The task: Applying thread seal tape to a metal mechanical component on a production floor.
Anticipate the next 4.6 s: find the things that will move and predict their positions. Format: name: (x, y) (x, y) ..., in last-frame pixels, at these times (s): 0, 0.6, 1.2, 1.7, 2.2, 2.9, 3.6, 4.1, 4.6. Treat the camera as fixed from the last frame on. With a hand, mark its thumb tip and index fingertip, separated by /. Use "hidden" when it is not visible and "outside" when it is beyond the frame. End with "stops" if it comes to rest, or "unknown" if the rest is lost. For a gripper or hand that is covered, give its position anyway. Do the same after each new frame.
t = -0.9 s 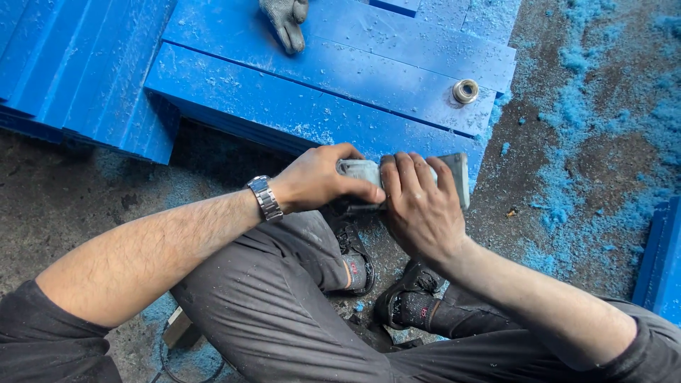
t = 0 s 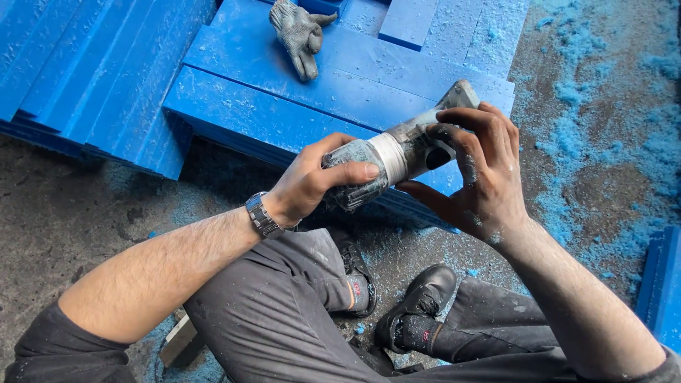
handheld metal trim router with white tape band: (400, 153) (408, 161) (420, 173) (415, 192) (413, 188) (402, 141) (389, 121) (387, 154) (376, 153)
left hand: (366, 171)/(367, 157) (363, 176)/(377, 157) (377, 164)/(394, 182) (364, 222)/(373, 163) (373, 218)/(369, 166) (372, 183)/(353, 129) (369, 169)/(336, 132) (367, 191)/(352, 154) (374, 184)/(355, 138)
right hand: (408, 187)/(435, 127) (407, 191)/(412, 142) (412, 192)/(407, 145) (421, 224)/(410, 165) (440, 234)/(415, 161) (405, 179)/(404, 165) (405, 193)/(410, 184) (567, 297)/(549, 270) (534, 313)/(539, 289)

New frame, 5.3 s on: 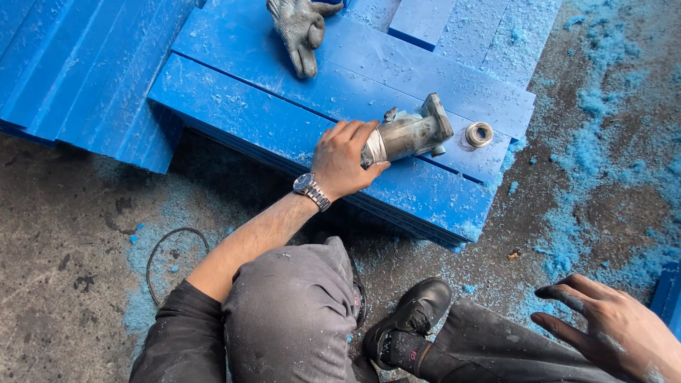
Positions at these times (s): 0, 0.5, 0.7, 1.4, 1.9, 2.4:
grey work glove: (299, 30) (299, 30) (299, 30) (346, 26) (629, 167) (542, 177)
left hand: (384, 167)/(374, 123) (388, 165)/(380, 128) (391, 162)/(382, 140) (344, 32)/outside (514, 219)/(542, 230) (499, 188)/(483, 133)
right hand: (538, 323)/(542, 299) (548, 320)/(551, 296) (547, 315)/(549, 291) (540, 300)/(537, 275) outside/(571, 123) (564, 200)/(536, 194)

